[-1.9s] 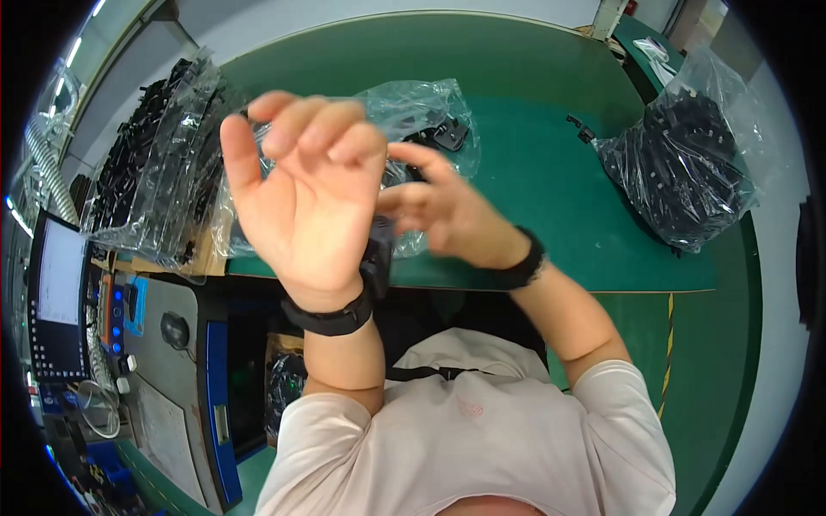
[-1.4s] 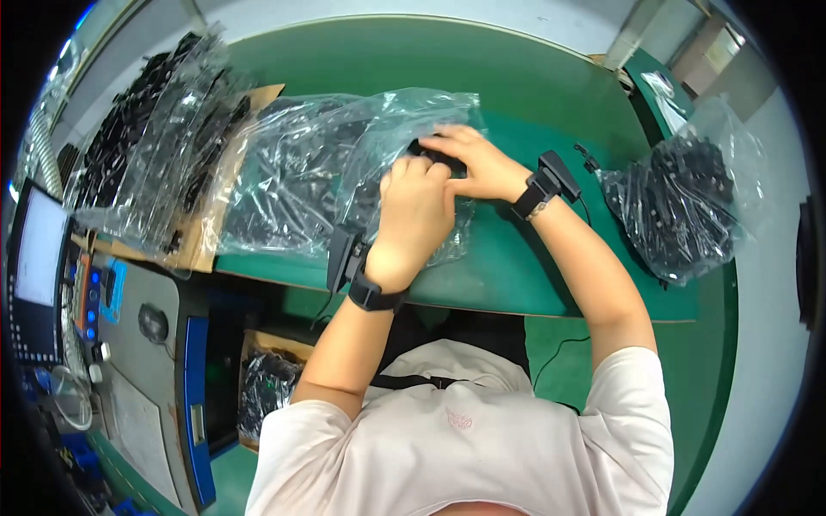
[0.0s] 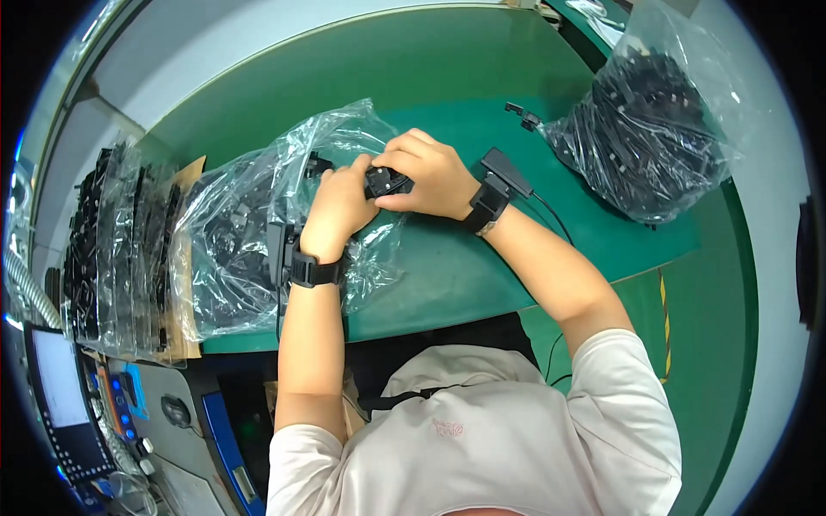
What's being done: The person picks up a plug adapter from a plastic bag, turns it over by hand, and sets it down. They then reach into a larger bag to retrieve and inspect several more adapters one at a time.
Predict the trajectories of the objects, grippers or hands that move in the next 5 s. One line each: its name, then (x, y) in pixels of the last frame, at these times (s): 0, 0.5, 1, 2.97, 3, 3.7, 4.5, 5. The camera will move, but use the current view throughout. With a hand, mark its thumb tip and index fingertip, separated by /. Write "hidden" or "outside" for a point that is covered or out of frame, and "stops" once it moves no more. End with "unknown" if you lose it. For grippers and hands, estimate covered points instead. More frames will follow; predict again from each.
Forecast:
black three-pin plug adapter: (387, 182) (429, 107) (436, 116) (388, 142) (390, 143) (500, 98) (513, 114) (513, 115)
black three-pin plug adapter: hidden (446, 161) (454, 175) hidden hidden (375, 151) (362, 149) (361, 151)
black three-pin plug adapter: hidden (312, 128) (353, 117) (331, 152) (331, 151) (307, 162) (295, 166) (295, 167)
black three-pin plug adapter: hidden (311, 186) (379, 197) (382, 193) (384, 193) (366, 201) (358, 204) (359, 204)
left hand: (373, 196)/(372, 160) (296, 142)/(330, 125) (382, 133)/(350, 93) (366, 137)/(345, 128) (366, 138)/(346, 128) (353, 145)/(326, 132) (335, 151)/(310, 134) (340, 152)/(314, 136)
right hand: (385, 197)/(379, 158) (470, 87)/(411, 96) (481, 79)/(410, 114) (389, 185)/(392, 114) (392, 185)/(391, 109) (477, 163)/(520, 55) (502, 165)/(532, 65) (501, 169)/(531, 67)

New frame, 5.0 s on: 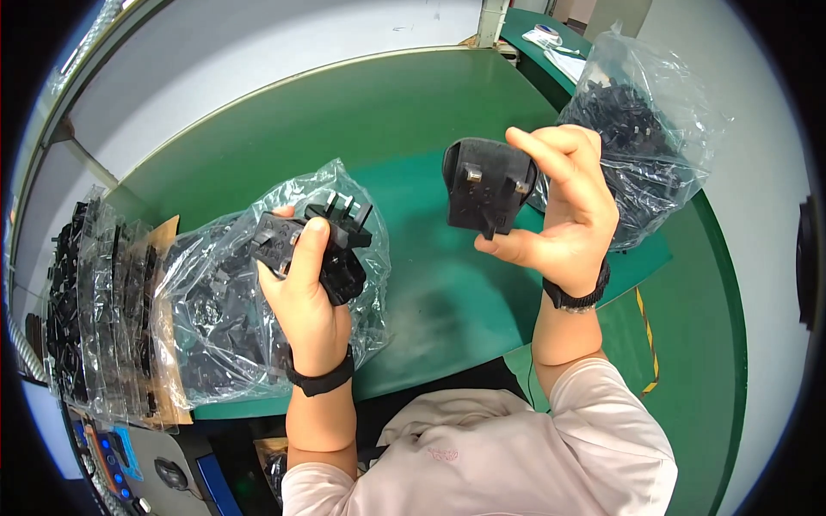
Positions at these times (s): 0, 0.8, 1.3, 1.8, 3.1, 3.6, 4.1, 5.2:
black three-pin plug adapter: (488, 186) (533, 196) hidden hidden hidden hidden hidden hidden
black three-pin plug adapter: (339, 223) (332, 226) (344, 233) (370, 254) (533, 180) (534, 188) (553, 165) hidden
black three-pin plug adapter: (276, 243) (274, 244) (281, 230) (293, 243) (308, 224) (308, 224) (309, 223) (372, 254)
black three-pin plug adapter: (342, 276) (333, 270) (339, 285) (346, 314) (358, 277) (357, 278) (356, 274) (371, 320)
left hand: (320, 227)/(292, 208) (307, 218)/(283, 206) (313, 231)/(300, 201) (321, 256)/(318, 206) (340, 217)/(330, 200) (339, 219)/(330, 201) (338, 217)/(331, 200) (380, 278)/(394, 216)
right hand: (478, 236)/(505, 138) (529, 240)/(573, 142) (690, 80)/(702, 63) (395, 305)/(386, 206) (541, 226)/(571, 134) (536, 236)/(573, 139) (575, 207)/(615, 117) (435, 290)/(394, 204)

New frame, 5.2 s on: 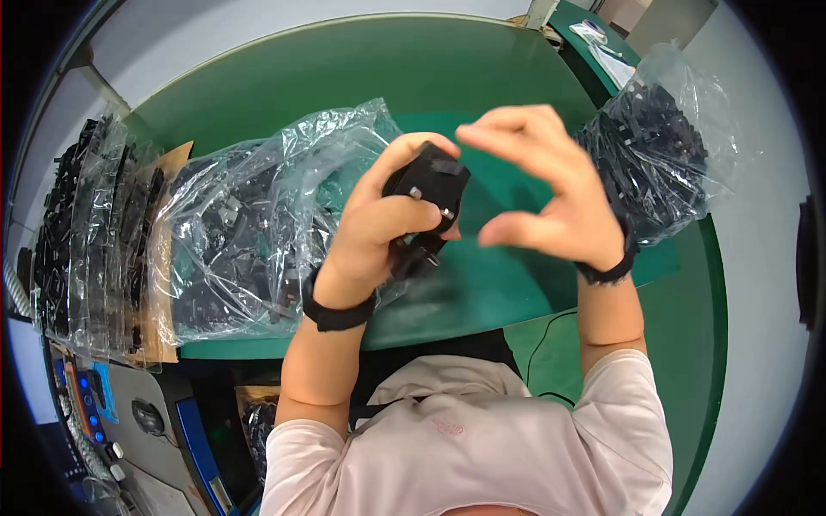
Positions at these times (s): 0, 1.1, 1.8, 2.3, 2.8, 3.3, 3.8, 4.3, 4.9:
black three-pin plug adapter: (430, 184) (543, 152) (582, 118) (586, 129) (757, 92) hidden hidden hidden hidden
black three-pin plug adapter: (416, 254) (414, 241) (411, 230) (411, 229) (407, 219) (378, 198) (426, 198) (488, 206) (560, 184)
left hand: (438, 209)/(457, 151) (401, 141)/(433, 168) (398, 139)/(413, 160) (398, 138)/(412, 160) (386, 136)/(398, 155) (338, 120)/(363, 133) (394, 201)/(386, 102) (482, 252)/(484, 161) (478, 244)/(451, 137)
right hand: (486, 234)/(466, 136) (552, 193)/(569, 112) (580, 165)/(616, 92) (586, 174)/(624, 102) (742, 108)/(770, 115) (585, 185)/(599, 127) (423, 250)/(436, 123) (499, 264)/(482, 147) (556, 231)/(578, 143)

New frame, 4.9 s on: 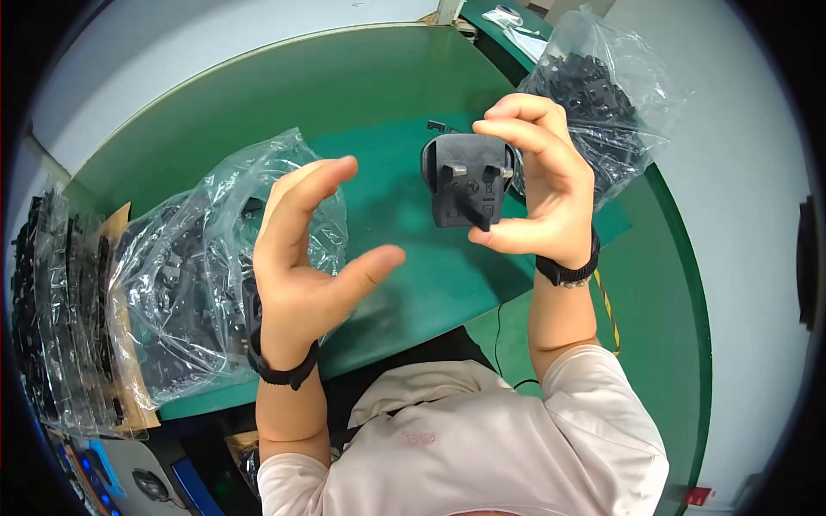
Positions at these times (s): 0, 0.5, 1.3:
black three-pin plug adapter: (467, 179) (437, 200) hidden
left hand: (397, 258)/(344, 159) (416, 262)/(382, 170) unknown
right hand: (474, 228)/(478, 133) (454, 239)/(443, 154) (439, 240)/(419, 190)

